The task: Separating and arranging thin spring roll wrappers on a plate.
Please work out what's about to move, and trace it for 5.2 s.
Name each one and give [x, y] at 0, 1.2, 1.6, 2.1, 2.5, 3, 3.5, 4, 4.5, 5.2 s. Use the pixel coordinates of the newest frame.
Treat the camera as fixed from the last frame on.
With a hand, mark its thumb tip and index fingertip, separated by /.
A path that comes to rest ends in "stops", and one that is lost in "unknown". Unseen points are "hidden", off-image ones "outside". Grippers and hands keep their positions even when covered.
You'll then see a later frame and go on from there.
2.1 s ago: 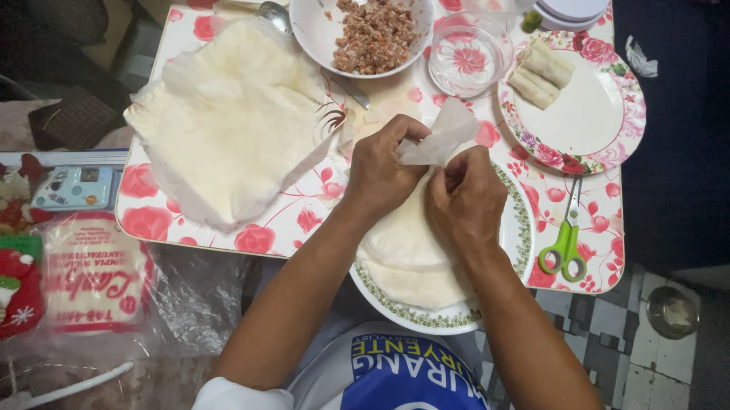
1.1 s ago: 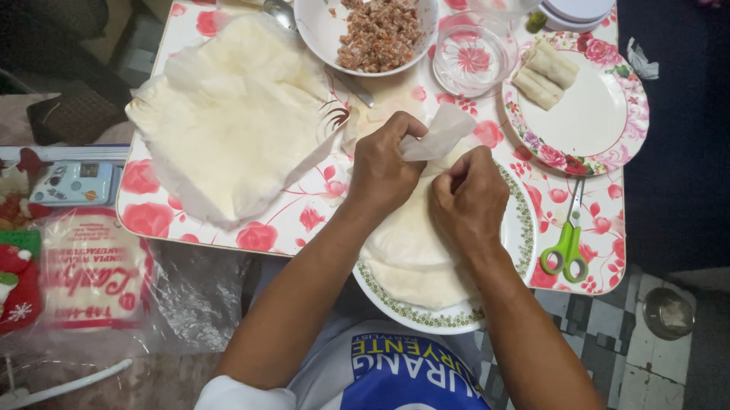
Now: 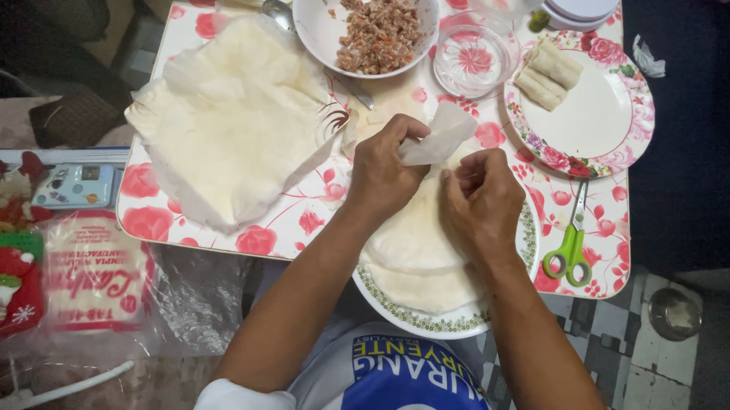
thin translucent spring roll wrapper: [443, 139] [442, 139] [444, 139] [438, 138] [442, 135] [449, 136] [441, 138] [443, 150] [438, 144] [451, 125]
left hand: [431, 155]/[426, 136] [434, 152]/[427, 136] [434, 153]/[426, 136] [430, 149]/[423, 130] [426, 140]/[422, 124] [442, 131]/[430, 124] [434, 127]/[421, 125] [436, 144]/[426, 140] [444, 153]/[439, 110] [431, 215]/[436, 195]
right hand: [452, 174]/[466, 166] [449, 181]/[460, 175] [451, 174]/[458, 180] [458, 177]/[461, 179] [468, 184]/[460, 178] [482, 176]/[473, 166] [485, 191]/[477, 169] [485, 189]/[493, 156] [461, 143]/[473, 139] [490, 112]/[499, 112]

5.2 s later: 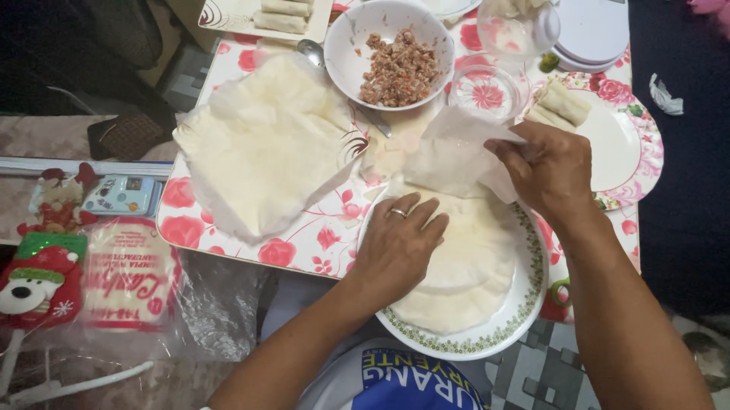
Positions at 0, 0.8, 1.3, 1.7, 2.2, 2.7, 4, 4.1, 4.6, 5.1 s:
thin translucent spring roll wrapper: [462, 154] [470, 152] [460, 164] [477, 167] [495, 162] [513, 148] [461, 159] [449, 142] [404, 146] [392, 152]
left hand: [440, 236]/[445, 218] [436, 228]/[440, 221] [437, 240]/[432, 231] [442, 249]/[439, 241] [441, 248]/[443, 236] [438, 239]/[438, 228] [431, 156]/[422, 143] [411, 144]/[400, 145] [374, 154]/[366, 167] [366, 165]/[355, 181]
right hand: [499, 143]/[507, 143] [500, 154]/[502, 143] [472, 164]/[492, 153] [497, 153]/[502, 150] [515, 152]/[522, 160] [540, 136]/[545, 138] [468, 143]/[495, 114] [486, 154]/[518, 119] [438, 191]/[443, 177] [434, 187]/[436, 185]

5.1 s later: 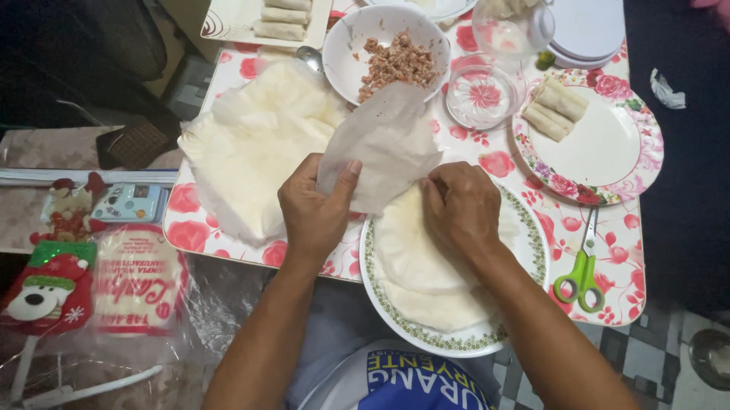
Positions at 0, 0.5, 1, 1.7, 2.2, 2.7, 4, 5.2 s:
thin translucent spring roll wrapper: [382, 148] [365, 156] [285, 165] [147, 188] [281, 139] [277, 148] stops
left hand: [356, 161]/[346, 178] [342, 179]/[335, 195] [300, 171]/[291, 186] [128, 172]/[112, 179] [280, 136]/[272, 132] [339, 175]/[331, 150] [327, 187]/[340, 181] [336, 181]/[332, 193]
right hand: [428, 183]/[431, 181] [420, 194]/[424, 193] [419, 208]/[421, 197] [425, 271]/[426, 257] [426, 275]/[429, 261] stops

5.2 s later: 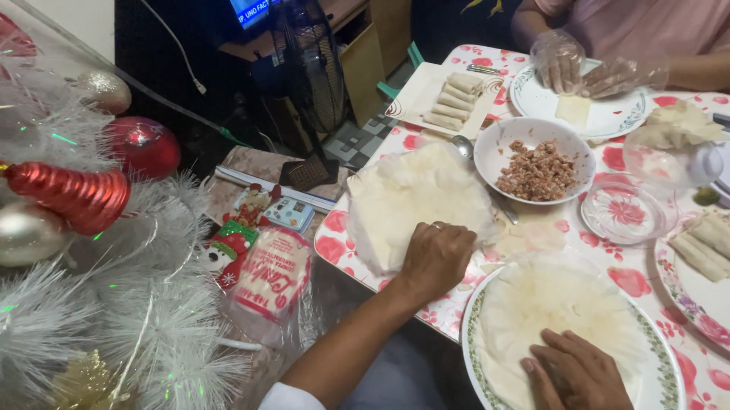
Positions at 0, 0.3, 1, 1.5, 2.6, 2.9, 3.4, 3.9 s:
left hand: [467, 242]/[460, 251] [487, 271]/[496, 251] [503, 316]/[503, 289] [506, 319]/[507, 284] [513, 356]/[512, 333] [513, 360]/[512, 335] [522, 366]/[520, 337] [548, 372]/[546, 344]
right hand: [529, 361]/[537, 348] [528, 361]/[537, 348] [613, 388]/[631, 369] [614, 409]/[659, 383] [644, 349]/[644, 339] [639, 348]/[655, 331] [631, 340]/[657, 326] [616, 331]/[644, 317]

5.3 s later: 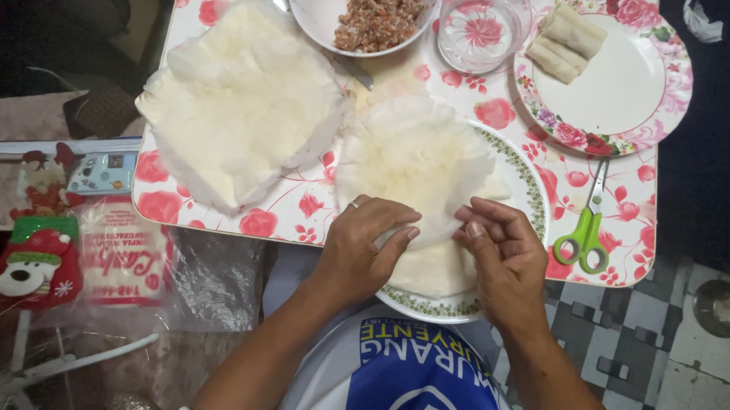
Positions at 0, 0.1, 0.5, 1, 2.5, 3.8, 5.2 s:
left hand: [416, 228]/[422, 219] [415, 229]/[420, 216] [447, 230]/[442, 194] [434, 219]/[448, 191] [395, 261]/[393, 256] [401, 258]/[393, 260] [416, 264]/[401, 232]
right hand: [476, 226]/[480, 201] [468, 229]/[470, 200] [453, 231]/[457, 195] [452, 246]/[465, 216] [416, 245]/[417, 233] [415, 216]/[424, 220] [411, 198]/[417, 204]

